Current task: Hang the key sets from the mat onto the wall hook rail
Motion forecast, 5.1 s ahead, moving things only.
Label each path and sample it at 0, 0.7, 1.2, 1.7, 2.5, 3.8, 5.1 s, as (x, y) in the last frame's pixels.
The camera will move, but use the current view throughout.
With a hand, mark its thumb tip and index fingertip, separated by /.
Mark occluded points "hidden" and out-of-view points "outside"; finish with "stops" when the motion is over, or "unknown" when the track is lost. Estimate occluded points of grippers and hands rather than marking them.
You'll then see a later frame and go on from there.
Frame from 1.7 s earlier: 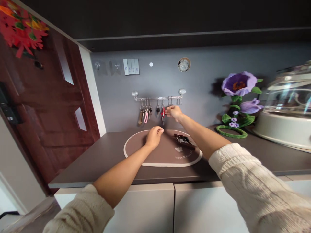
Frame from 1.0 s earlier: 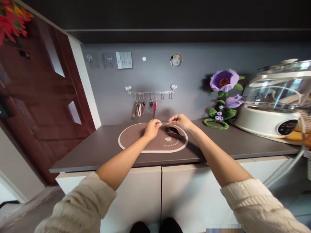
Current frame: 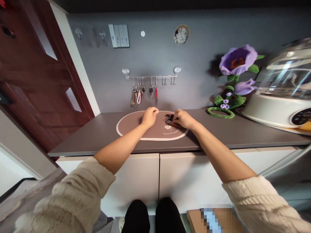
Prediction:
small silver key set: hidden hidden (170, 112) (168, 109) (162, 108) (164, 92) (163, 90)
left hand: (157, 111)/(159, 113) (158, 111)/(160, 113) (162, 112)/(164, 112) (166, 114)/(164, 111) (157, 106)/(158, 108) stops
right hand: (173, 121)/(172, 123) (172, 117)/(173, 119) (175, 108)/(172, 110) (173, 106)/(174, 105) (167, 111)/(167, 110) (166, 89)/(167, 93) (166, 87)/(167, 90)

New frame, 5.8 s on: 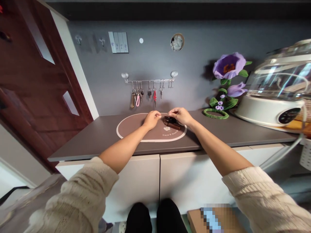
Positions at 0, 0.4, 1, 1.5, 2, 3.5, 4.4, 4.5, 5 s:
key set with black fob and brown strap: (172, 123) (169, 123) (170, 123) (169, 121) (167, 117) (162, 108) (166, 93) stops
left hand: (160, 116)/(161, 116) (161, 119)/(163, 118) (163, 116)/(164, 116) (162, 113)/(163, 112) (163, 113)/(164, 111) (163, 100)/(164, 101) (158, 102)/(159, 103) stops
right hand: (169, 114)/(169, 115) (167, 121)/(167, 121) (167, 115)/(167, 117) (166, 112)/(167, 114) (167, 110)/(168, 112) (167, 101)/(166, 102) (167, 88)/(168, 89) (167, 89)/(167, 89) (166, 91)/(166, 92)

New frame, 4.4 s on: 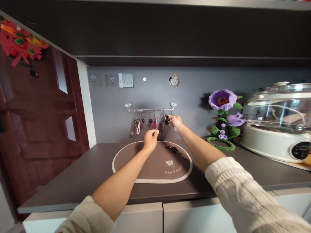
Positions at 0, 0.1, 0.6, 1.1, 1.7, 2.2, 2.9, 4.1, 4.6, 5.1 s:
dark key set with metal rings: (173, 150) (173, 150) (173, 150) (173, 150) (173, 150) (171, 148) (170, 148) (169, 143) (169, 127) (169, 122)
left hand: (158, 131)/(159, 131) (158, 131)/(159, 132) (158, 130)/(159, 131) (160, 133)/(162, 133) (164, 145)/(165, 144) (161, 146)/(163, 144) (164, 145)/(165, 143) (168, 137)/(168, 137) (163, 134)/(164, 135) (162, 135)/(164, 137)
right hand: (166, 117)/(167, 118) (166, 117)/(167, 117) (166, 119)/(166, 120) (170, 122)/(170, 121) (173, 147)/(173, 148) (171, 149)/(170, 150) (169, 143)/(171, 145) (170, 139)/(170, 140) (170, 123)/(170, 125) (171, 115)/(171, 117)

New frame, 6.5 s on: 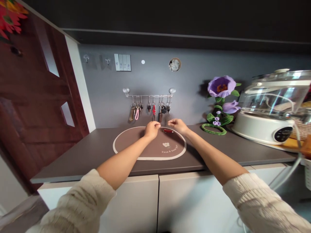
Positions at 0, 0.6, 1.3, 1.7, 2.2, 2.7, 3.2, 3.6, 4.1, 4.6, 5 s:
key set with reddish-brown tag: (168, 131) (167, 130) (165, 122) (165, 120) (163, 124) (164, 126) (169, 121) (175, 108) (174, 105) (173, 108) (170, 109)
left hand: (160, 126)/(161, 125) (159, 127)/(160, 125) (162, 125)/(161, 124) (159, 121)/(161, 120) (158, 120)/(161, 121) (162, 122)/(163, 123) (163, 121)/(164, 122) (160, 121)/(162, 122) (160, 121)/(162, 123) (159, 121)/(161, 123) (156, 121)/(153, 116)
right hand: (167, 125)/(168, 124) (170, 129)/(169, 129) (168, 122)/(169, 122) (169, 121)/(169, 122) (165, 126)/(165, 125) (165, 124)/(165, 124) (169, 118)/(168, 120) (174, 105)/(174, 106) (172, 105)/(171, 103) (172, 106)/(172, 106) (174, 108)/(175, 105)

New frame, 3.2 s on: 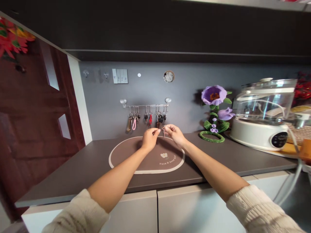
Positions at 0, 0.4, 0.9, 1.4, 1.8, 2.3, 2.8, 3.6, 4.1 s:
key set with reddish-brown tag: (164, 131) (170, 118) (169, 115) (169, 117) (165, 118) (165, 118) (165, 118) (166, 115) (169, 112)
left hand: (160, 130)/(161, 131) (157, 130)/(159, 132) (157, 130)/(159, 133) (156, 130)/(158, 132) (152, 131)/(150, 125) (138, 160)/(122, 129) (134, 155)/(120, 130) (143, 119)/(135, 119) unknown
right hand: (165, 127)/(165, 129) (170, 114)/(170, 115) (168, 113)/(167, 112) (168, 115)/(168, 114) (170, 116)/(170, 114) (151, 155)/(162, 125) (155, 151)/(161, 127) (153, 116)/(168, 113) (160, 113)/(171, 109)

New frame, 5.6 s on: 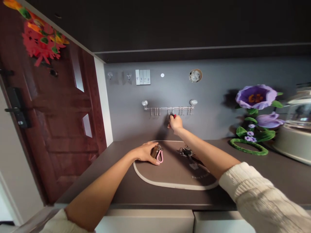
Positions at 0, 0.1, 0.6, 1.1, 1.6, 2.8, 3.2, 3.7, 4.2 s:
key set with tan strap: (155, 151) (154, 153) (151, 153) (151, 153) (151, 153) (151, 153) (147, 155) (150, 147) (153, 141)
black-headed key set: (170, 117) (171, 113) (168, 143) (169, 155) hidden hidden hidden hidden hidden
key set with bright red fob: (174, 116) (175, 113) (172, 147) (172, 152) (172, 152) (172, 152) (172, 152) (172, 152) hidden
left hand: (158, 163)/(159, 144) (158, 165)/(160, 145) (154, 149)/(152, 136) (166, 130)/(157, 136) (150, 127)/(152, 146) (155, 143)/(153, 142) (155, 149)/(153, 149) (153, 142)/(152, 144) (154, 135)/(154, 137)
right hand: (170, 115)/(169, 117) (172, 111)/(170, 113) (167, 143)/(170, 146) (181, 137)/(182, 140) (194, 126)/(197, 143) (166, 136)/(165, 132) (165, 140)/(162, 138) (165, 140)/(161, 138) (161, 138)/(160, 137)

